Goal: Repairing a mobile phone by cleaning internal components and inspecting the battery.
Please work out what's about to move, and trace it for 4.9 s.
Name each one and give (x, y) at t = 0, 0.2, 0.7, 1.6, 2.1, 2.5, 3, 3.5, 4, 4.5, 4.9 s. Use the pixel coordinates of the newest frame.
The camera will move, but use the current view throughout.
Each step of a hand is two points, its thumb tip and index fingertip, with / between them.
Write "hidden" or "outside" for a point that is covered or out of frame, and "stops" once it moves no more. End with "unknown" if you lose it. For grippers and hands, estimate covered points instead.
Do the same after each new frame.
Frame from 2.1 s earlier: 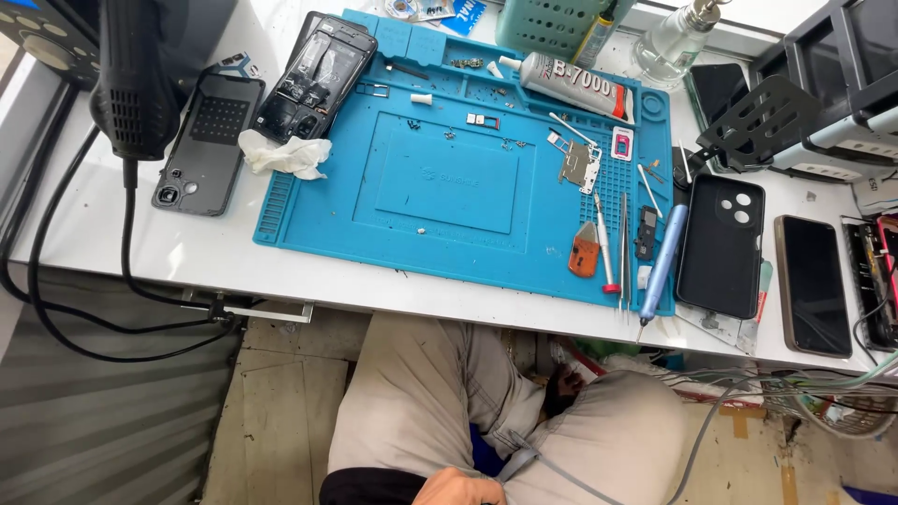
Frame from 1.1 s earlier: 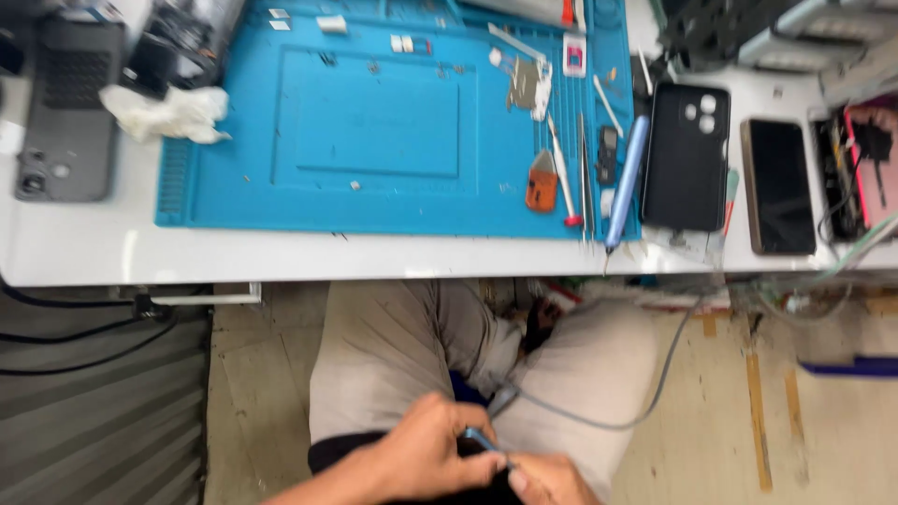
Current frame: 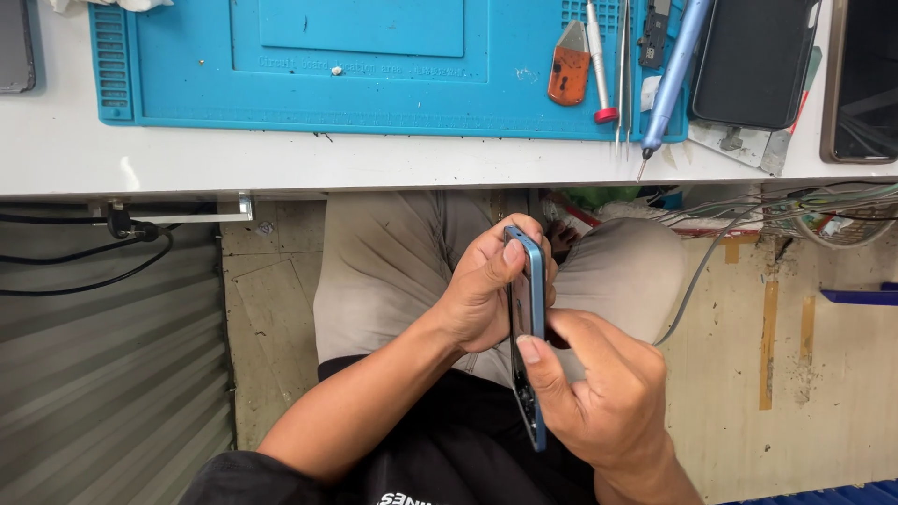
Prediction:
blue-framed smartphone with its back cover off: (528, 334) (533, 309) (536, 314) (482, 395) (485, 391) (489, 386) (492, 389) (506, 384) (567, 361) (557, 375) (518, 380)
left hand: (518, 250)/(530, 242) (532, 286)/(518, 266) (557, 327)/(534, 292) (507, 396)/(516, 383) (510, 395)/(519, 383) (509, 391)/(511, 384) (513, 393)/(512, 397) (525, 380)/(532, 343) (541, 364)/(554, 320) (527, 382)/(539, 335) (501, 390)/(482, 395)
right hand: (528, 339)/(539, 324) (560, 321)/(551, 296) (585, 345)/(569, 307) (511, 405)/(496, 426) (513, 404)/(497, 423) (512, 408)/(497, 426) (512, 409)/(497, 427) (542, 390)/(519, 402) (608, 404)/(574, 348) (596, 392)/(566, 360) (528, 374)/(506, 369)

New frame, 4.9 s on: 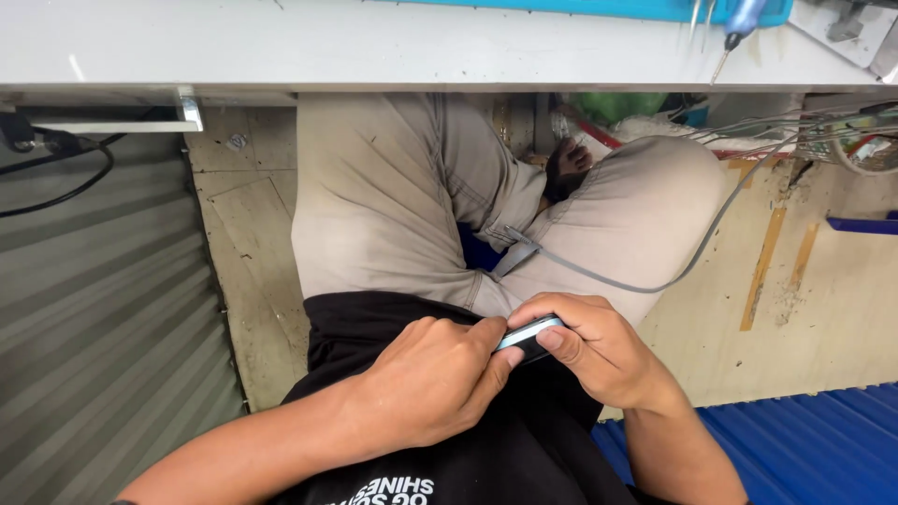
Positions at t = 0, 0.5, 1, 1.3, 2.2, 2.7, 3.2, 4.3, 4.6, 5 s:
blue-framed smartphone with its back cover off: (529, 341) (531, 361) (548, 381) (556, 381) (524, 353) (517, 367) (520, 365) (514, 386) (511, 380) (615, 359)
left hand: (510, 351)/(489, 356) (506, 370)/(493, 383) (533, 389)/(544, 309) (549, 395)/(574, 326) (526, 353)/(556, 323) (526, 367)/(548, 335) (510, 364)/(537, 335) (528, 397)/(524, 376) (527, 391)/(523, 368) (634, 375)/(630, 341)
right hand: (542, 335)/(516, 327) (544, 351)/(515, 355) (572, 366)/(535, 374) (566, 374)/(549, 392) (552, 353)/(514, 351) (543, 371)/(508, 361) (547, 366)/(512, 362) (538, 390)/(502, 365) (536, 383)/(502, 351) (642, 373)/(598, 341)

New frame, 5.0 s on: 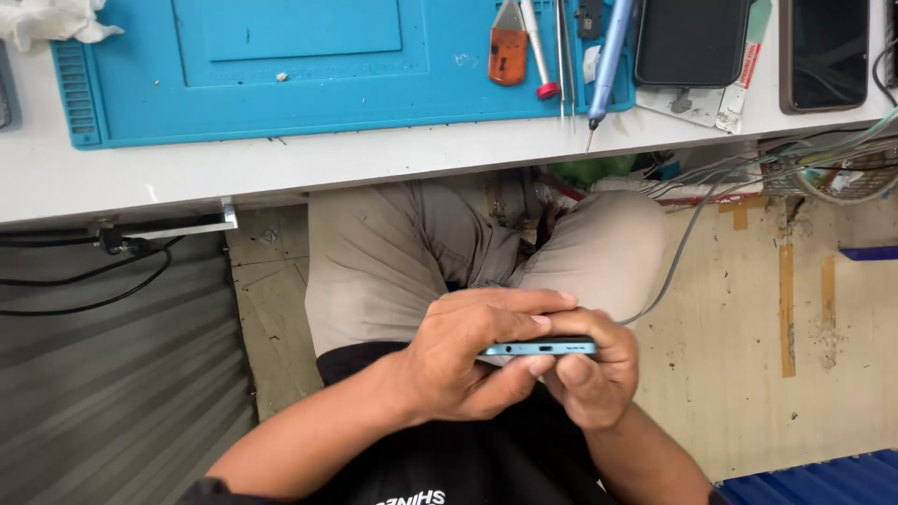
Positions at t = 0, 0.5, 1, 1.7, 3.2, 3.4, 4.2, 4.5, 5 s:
blue-framed smartphone with its back cover off: (539, 349) (537, 367) (554, 363) (485, 358) (541, 361) (543, 361) (538, 331) (510, 343) (507, 358)
left hand: (547, 357)/(535, 327) (552, 381)/(549, 325) (567, 370)/(588, 328) (508, 347)/(521, 309) (524, 325)/(552, 288) (527, 320)/(556, 288) (526, 346)/(545, 273) (516, 347)/(530, 276) (517, 347)/(496, 364)
right hand: (567, 360)/(535, 341) (570, 385)/(536, 351) (591, 377)/(557, 363) (527, 342)/(482, 334) (607, 409)/(552, 360) (609, 410)/(552, 359) (565, 351)/(544, 311) (533, 331)/(509, 315) (726, 191)/(730, 141)

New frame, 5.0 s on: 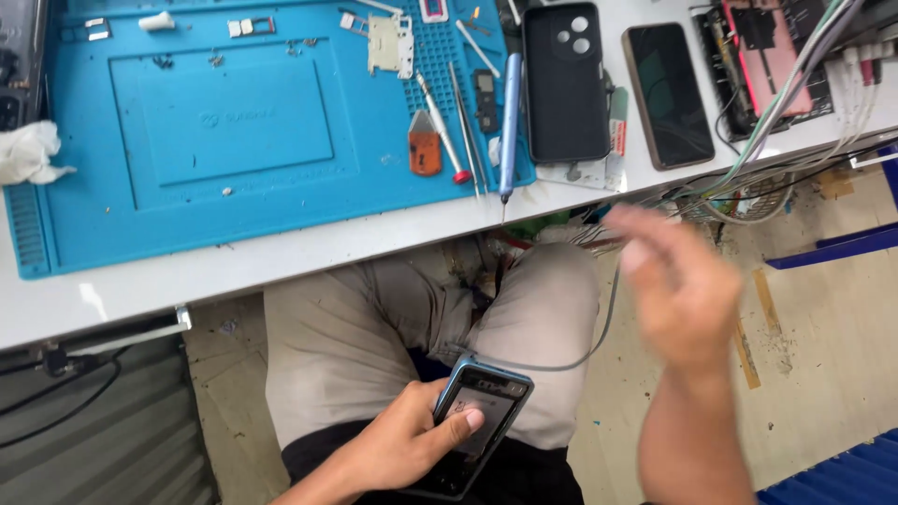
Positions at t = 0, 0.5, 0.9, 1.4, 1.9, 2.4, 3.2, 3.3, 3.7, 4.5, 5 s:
blue-framed smartphone with its back cover off: (470, 428) (471, 399) (473, 393) (470, 396) (471, 399) (473, 401) (485, 399) (492, 397) (503, 396) (518, 404) (519, 405)
left hand: (477, 415)/(461, 435) (473, 394)/(473, 405) (474, 390)/(475, 400) (474, 391)/(475, 403) (474, 396)/(470, 410) (476, 398)/(476, 410) (489, 395)/(483, 411) (496, 394)/(490, 409) (508, 396)/(507, 405) (522, 400)/(526, 404) (521, 404)/(527, 405)
right hand: (626, 256)/(620, 213) (683, 82)/(683, 7) (700, 123)/(692, 50) (706, 149)/(700, 77) (714, 162)/(710, 94) (718, 175)/(716, 113) (722, 183)/(717, 119) (727, 182)/(722, 120) (729, 188)/(729, 120) stops

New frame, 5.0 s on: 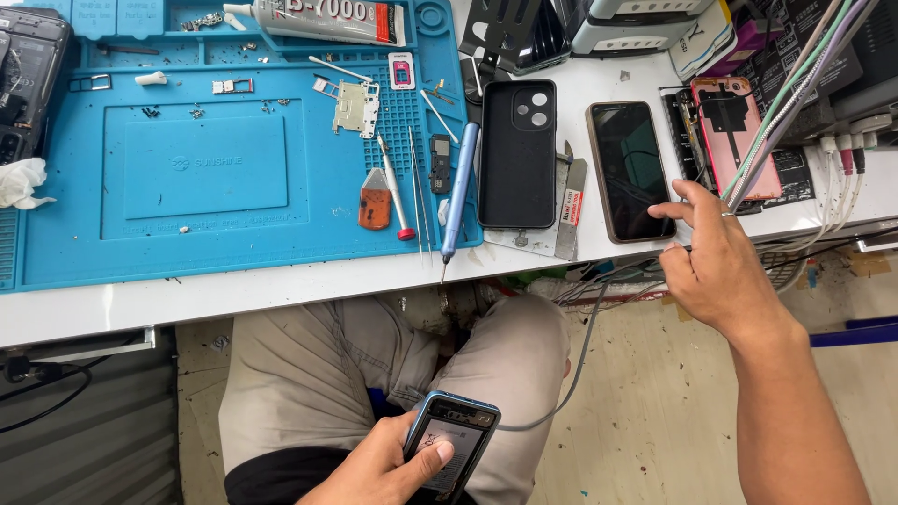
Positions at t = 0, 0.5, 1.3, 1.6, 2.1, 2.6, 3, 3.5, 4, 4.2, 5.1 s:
right hand: (682, 250)/(680, 186) (683, 249)/(680, 183) (682, 248)/(679, 185) (682, 245)/(680, 185) (683, 236)/(690, 172) (680, 236)/(683, 170) (681, 237)/(683, 172) (680, 241)/(679, 173) (679, 242)/(679, 176) (681, 242)/(681, 175) (645, 243)/(672, 178)

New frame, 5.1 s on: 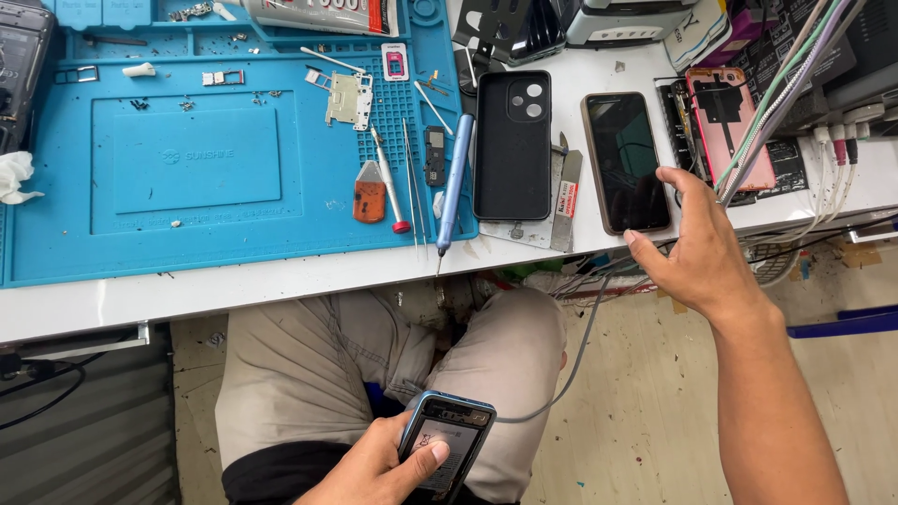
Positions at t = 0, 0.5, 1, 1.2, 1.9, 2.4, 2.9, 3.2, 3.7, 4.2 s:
blue-framed smartphone with its back cover off: (442, 447) (442, 447) (442, 447) (444, 448) (443, 448) (442, 450) (434, 451) (403, 425) (300, 392) (311, 370)
left hand: (442, 446)/(453, 448) (442, 445)/(452, 447) (443, 446)/(452, 452) (443, 447)/(450, 455) (444, 447)/(447, 456) (442, 449)/(447, 457) (433, 450)/(446, 452) (402, 410)/(392, 425) (301, 397)/(305, 401) (293, 395)/(284, 378)
right hand: (639, 237)/(665, 172) (638, 237)/(665, 172) (637, 237)/(671, 173) (637, 238)/(670, 176) (637, 239)/(667, 177) (628, 240)/(668, 165) (614, 227)/(669, 154) (610, 222)/(642, 161) (336, 339)/(315, 313) (305, 367)/(315, 346)

